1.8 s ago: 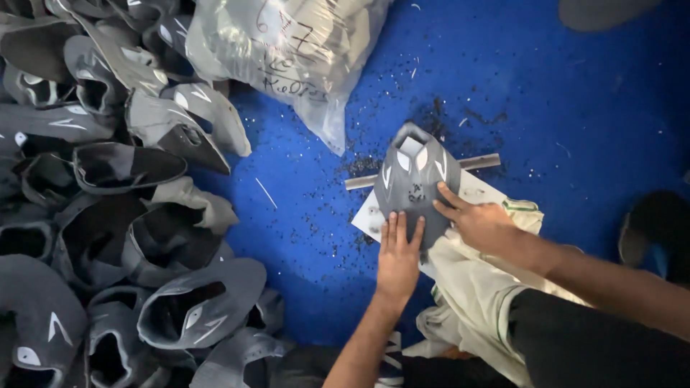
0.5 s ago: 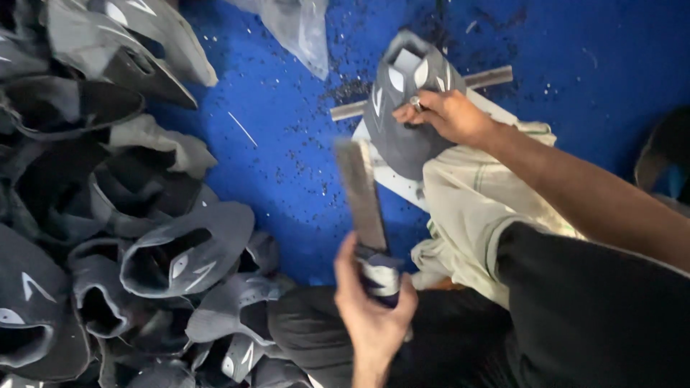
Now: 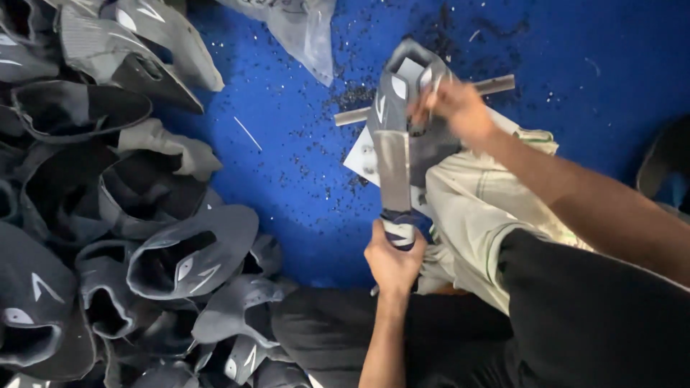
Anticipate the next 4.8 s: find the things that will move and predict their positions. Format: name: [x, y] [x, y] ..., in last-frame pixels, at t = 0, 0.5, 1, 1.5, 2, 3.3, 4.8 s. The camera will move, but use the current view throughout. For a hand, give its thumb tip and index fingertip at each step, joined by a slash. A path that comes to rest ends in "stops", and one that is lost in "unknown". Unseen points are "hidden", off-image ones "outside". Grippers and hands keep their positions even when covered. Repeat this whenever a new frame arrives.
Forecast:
flat metal bar with wrapped handle: [397, 205] [367, 311] [374, 233] [401, 191] [398, 184] [388, 275] [363, 249]
small metal hole punch: [431, 97] [418, 121] [418, 91] [420, 118] [411, 108] [516, 70] [389, 117]
left hand: [419, 230]/[400, 225] [412, 254]/[382, 248] [407, 253]/[385, 254] [421, 221]/[398, 215] [413, 212]/[390, 211] [373, 168]/[340, 149] [394, 274]/[373, 271]
right hand: [426, 106]/[421, 112] [419, 127]/[409, 127] [414, 92]/[409, 97] [425, 116]/[410, 114] [420, 110]/[400, 106] [495, 85]/[490, 85] [383, 116]/[380, 120]

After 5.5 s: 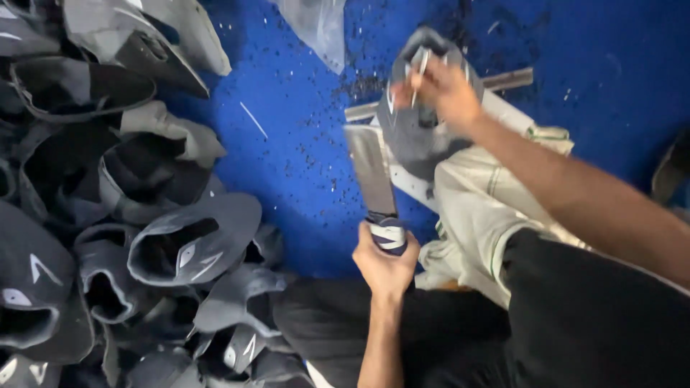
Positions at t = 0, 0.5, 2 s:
flat metal bar with wrapped handle: [381, 205] [394, 185] [324, 325]
small metal hole punch: [418, 75] [416, 100] [417, 45]
left hand: [409, 230]/[387, 224] [415, 213]/[392, 206] [385, 245]/[364, 239]
right hand: [409, 89]/[405, 90] [419, 104]/[407, 102] [414, 55]/[409, 57]

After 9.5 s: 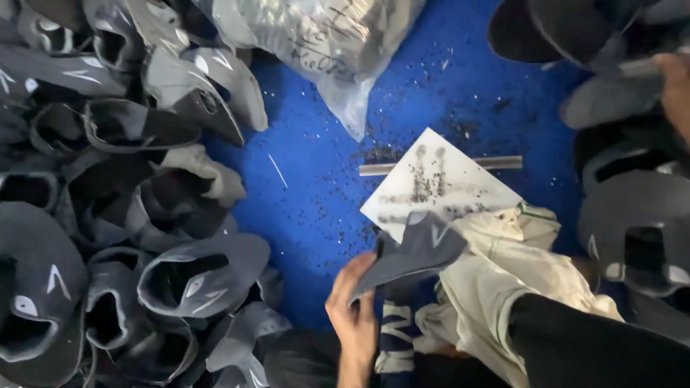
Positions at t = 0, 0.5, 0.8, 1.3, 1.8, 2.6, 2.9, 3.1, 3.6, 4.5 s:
flat metal bar with wrapped handle: [396, 323] [396, 323] [396, 323] [396, 323] [408, 288] [396, 302] [392, 290] [395, 281] [382, 292] [383, 295]
small metal hole punch: hidden hidden hidden hidden [481, 146] [447, 157] [437, 194] [428, 241] [418, 232] [428, 233]
gray shoe upper with white markings: [412, 254] [444, 133] [444, 159] [442, 179] [439, 174] stops
left hand: [370, 282]/[371, 258] [418, 119]/[414, 109] [418, 188]/[430, 166] [429, 239]/[441, 214] [422, 302]/[408, 270] [423, 326]/[389, 283] [405, 300]/[388, 271] [408, 292]/[396, 269] [397, 292]/[387, 277] [400, 298]/[389, 281]
right hand: [556, 111]/[562, 85] [464, 149]/[470, 111] [481, 170]/[455, 129] [489, 227]/[462, 198] [471, 155]/[465, 151] [436, 167]/[428, 165] [428, 202]/[422, 198] [425, 248]/[421, 245] [416, 244]/[412, 244] [421, 245]/[413, 242]

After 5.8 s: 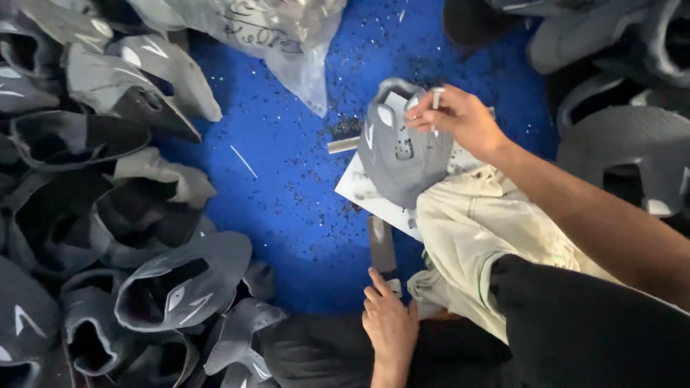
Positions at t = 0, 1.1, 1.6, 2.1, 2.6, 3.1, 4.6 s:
flat metal bar with wrapped handle: [387, 278] [400, 221] [354, 326] [312, 273] [368, 209] [401, 208] [373, 210]
small metal hole punch: [437, 106] [426, 123] [414, 124] [410, 118] [413, 93] [426, 89] hidden
left hand: [415, 302]/[367, 269] [422, 250]/[399, 238] [400, 267]/[369, 268] [397, 271]/[366, 270] [407, 240]/[380, 233] [421, 235]/[397, 227] [394, 235]/[372, 234]
right hand: [425, 113]/[419, 109] [420, 129]/[413, 128] [412, 135]/[406, 134] [405, 114]/[402, 118] [404, 100]/[399, 102] [411, 91]/[407, 94] [386, 150]/[374, 144]

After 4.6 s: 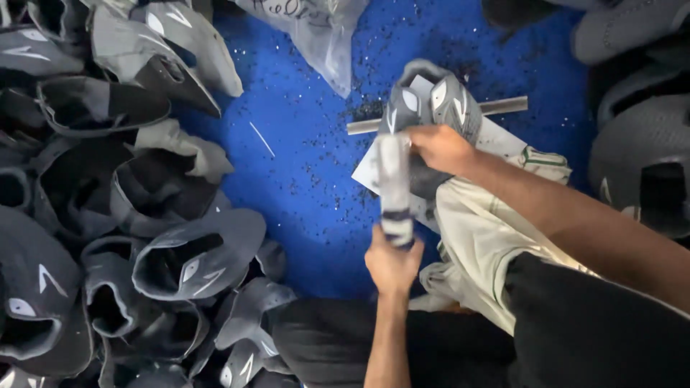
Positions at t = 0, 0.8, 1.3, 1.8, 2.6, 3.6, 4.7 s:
flat metal bar with wrapped handle: [396, 199] [393, 196] [394, 192] [349, 312] [396, 161] [408, 276] [408, 276]
small metal hole punch: hidden [412, 111] [407, 121] [411, 88] hidden [523, 54] hidden
gray shoe upper with white markings: [431, 121] [431, 121] [431, 121] [431, 121] [431, 121] [125, 124] hidden
gray shoe upper with brown lining: hidden hidden hidden hidden hidden outside [436, 71]
left hand: [413, 227]/[390, 224] [413, 231]/[391, 224] [411, 227]/[387, 215] [380, 249]/[365, 241] [410, 209]/[386, 197] [191, 238]/[212, 204] [396, 81]/[388, 73]
right hand: [411, 140]/[400, 133] [410, 122]/[402, 122] [406, 124]/[397, 119] [407, 98]/[402, 100] [414, 97]/[401, 89] [501, 61]/[498, 52] [468, 80]/[486, 59]

